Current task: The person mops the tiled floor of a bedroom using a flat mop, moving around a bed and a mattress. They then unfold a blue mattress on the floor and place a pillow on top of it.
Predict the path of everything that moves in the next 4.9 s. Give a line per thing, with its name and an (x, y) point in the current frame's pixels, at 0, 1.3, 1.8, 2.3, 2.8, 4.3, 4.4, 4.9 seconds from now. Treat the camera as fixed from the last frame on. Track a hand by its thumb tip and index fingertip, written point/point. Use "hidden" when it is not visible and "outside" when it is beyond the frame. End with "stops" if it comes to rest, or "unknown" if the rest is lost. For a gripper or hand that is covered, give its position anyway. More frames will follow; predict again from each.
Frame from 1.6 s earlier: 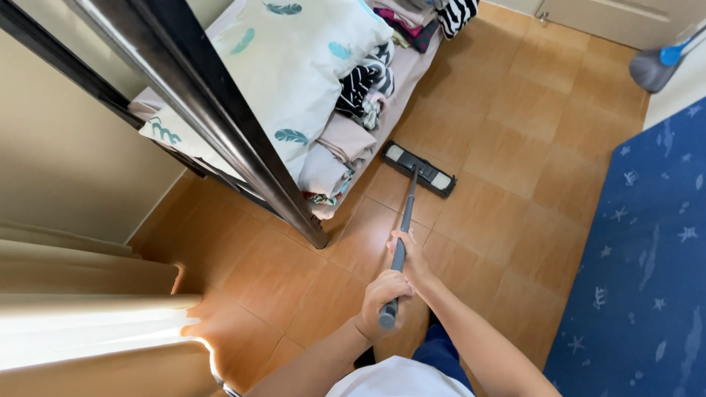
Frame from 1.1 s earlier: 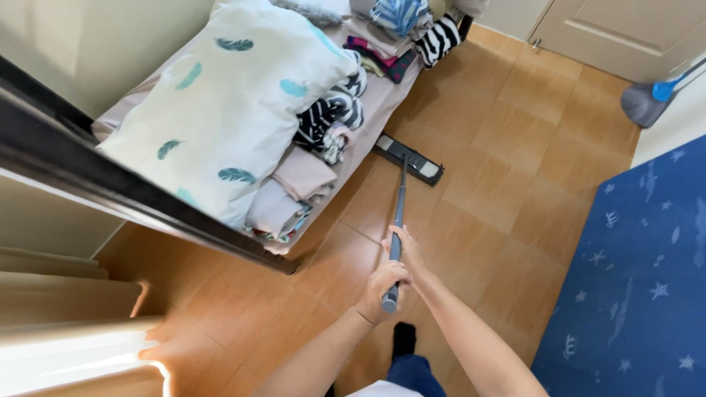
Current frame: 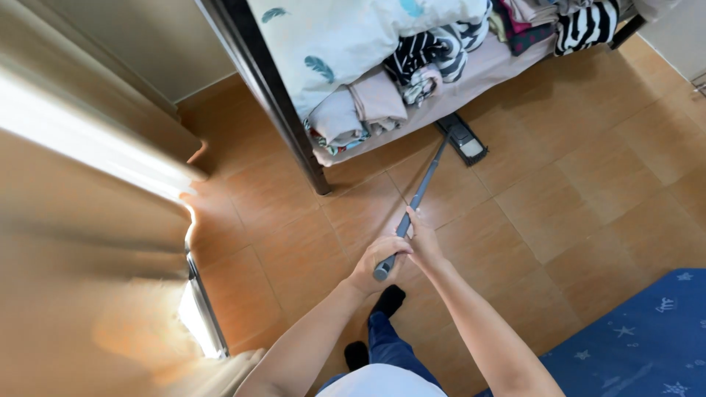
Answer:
grey flat mop: (435, 163) (396, 247) (415, 263) (353, 298) (266, 283) (207, 259) (214, 275) (239, 295)
left hand: (404, 254)/(408, 251) (420, 363)/(422, 365) (445, 381)/(450, 380) outside outside (248, 342)/(245, 345) (246, 368)/(244, 369) outside/(269, 393)
right hand: (399, 230)/(407, 208) (381, 270)/(382, 252) (399, 282)/(395, 266) (352, 311)/(346, 294) (296, 302)/(284, 297) (263, 305)/(240, 296) (262, 318)/(245, 310) (280, 333)/(259, 323)

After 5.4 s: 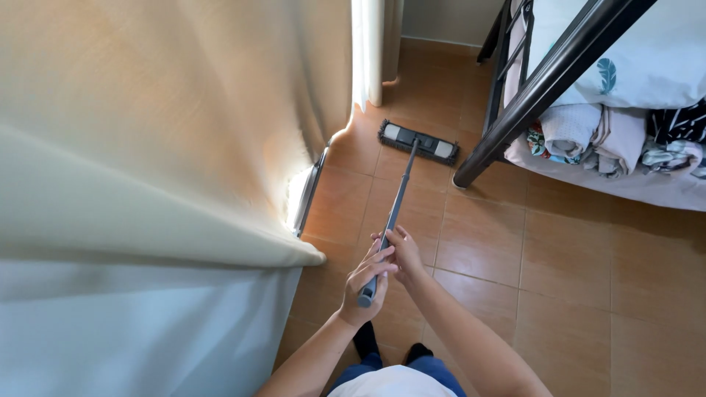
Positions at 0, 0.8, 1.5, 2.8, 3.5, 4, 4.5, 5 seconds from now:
grey flat mop: (406, 176) (409, 89) (417, 42) (411, 67) (373, 161) (372, 190) (389, 199) (411, 244)
left hand: (385, 268)/(394, 267) (407, 165)/(410, 161) (422, 102)/(422, 100) (395, 131)/(395, 127) (385, 226)/(382, 226) (392, 284)/(388, 287) (426, 286)/(425, 290) (436, 324)/(432, 329)
right hand: (389, 230)/(395, 224) (407, 161)/(407, 158) (424, 113)/(415, 113) (390, 148)/(396, 126) (362, 221)/(363, 205) (368, 239)/(361, 229) (386, 261)/(384, 240) (384, 288)/(379, 274)

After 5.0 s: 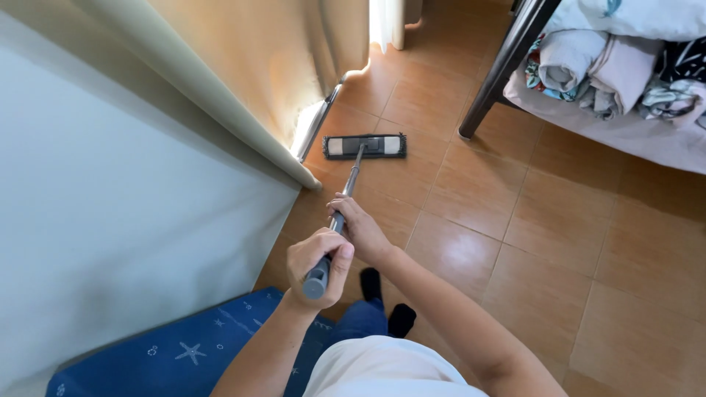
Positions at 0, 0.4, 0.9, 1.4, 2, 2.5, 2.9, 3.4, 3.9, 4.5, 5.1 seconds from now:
grey flat mop: (355, 170) (354, 174) (394, 190) (437, 264) outside outside outside outside outside outside outside
left hand: (350, 244)/(346, 250) (368, 282)/(361, 286) (436, 278)/(436, 281) (543, 366)/(546, 369) outside outside outside outside outside unknown
right hand: (336, 225)/(330, 209) (348, 237)/(344, 229) (405, 233)/(390, 226) (451, 303)/(438, 292) outside outside outside outside outside outside outside

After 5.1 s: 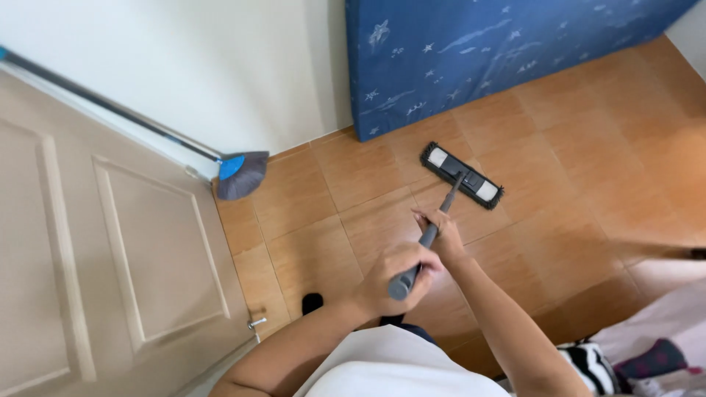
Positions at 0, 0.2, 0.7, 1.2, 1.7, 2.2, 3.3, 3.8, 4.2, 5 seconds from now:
grey flat mop: (450, 196) (420, 199) (397, 216) (435, 216) (456, 201) (411, 234) (530, 222) (512, 203) (424, 197) (346, 185)
left hand: (431, 271)/(435, 268) (369, 237)/(366, 224) (299, 238)/(297, 236) (356, 292)/(354, 293) (391, 262)/(396, 263) (320, 235)/(326, 240) (483, 327)/(487, 330) (462, 272)/(469, 272) (367, 234)/(371, 235) (262, 207)/(260, 206)
right hand: (415, 217)/(414, 210) (382, 205)/(381, 195) (345, 214)/(345, 207) (385, 232)/(385, 226) (415, 246)/(422, 223) (364, 236)/(370, 223) (474, 262)/(493, 252) (457, 238)/(475, 222) (380, 220)/(392, 199) (301, 192)/(309, 200)

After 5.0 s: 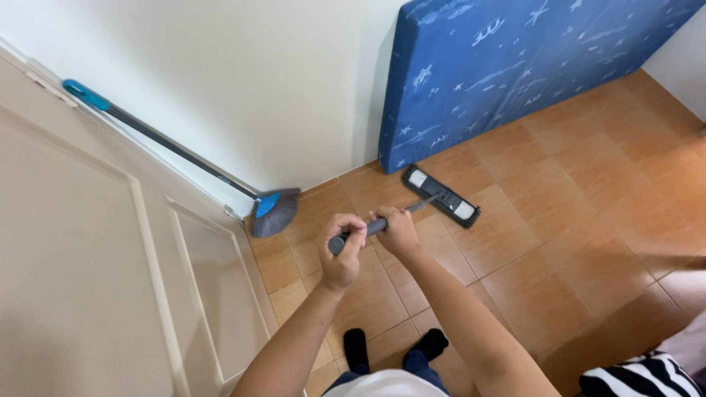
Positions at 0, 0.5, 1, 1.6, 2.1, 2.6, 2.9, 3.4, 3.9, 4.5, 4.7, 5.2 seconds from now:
grey flat mop: (421, 204) (471, 175) (465, 184) (461, 188) (527, 161) (577, 134) (591, 110) (649, 47) (704, 12) outside outside outside
left hand: (360, 224)/(359, 224) (419, 226)/(420, 225) (407, 241)/(409, 239) (393, 209)/(402, 229) (481, 205)/(482, 222) (537, 145)/(547, 141) (540, 146)/(553, 142) (605, 90)/(615, 91) (658, 52)/(669, 49) outside outside outside
right hand: (370, 215)/(378, 223) (425, 223)/(425, 215) (407, 233)/(412, 225) (415, 222)/(416, 215) (472, 205)/(477, 200) (515, 172)/(516, 164) (537, 152)/(536, 142) (591, 101)/(594, 92) (636, 71)/(640, 61) outside outside outside

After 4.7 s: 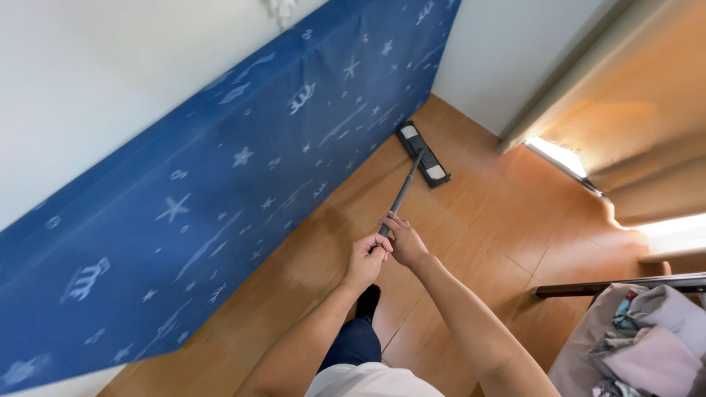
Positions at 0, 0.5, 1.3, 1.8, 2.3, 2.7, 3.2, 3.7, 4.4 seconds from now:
grey flat mop: (410, 176) (471, 110) (506, 107) (529, 149) (531, 161) (473, 237) (367, 329) (367, 334) (392, 338)
left hand: (383, 247)/(389, 251) (448, 161)/(453, 163) (491, 183)/(494, 185) (515, 225)/(521, 228) (509, 254)/(513, 256) (421, 339)/(424, 338) outside outside outside
right hand: (387, 242)/(380, 221) (441, 172)/(436, 158) (465, 175)/(468, 173) (488, 214)/(491, 214) (491, 240)/(488, 235) (417, 313)/(417, 307) (294, 380)/(294, 373) (311, 378)/(311, 377) (347, 364)/(354, 371)

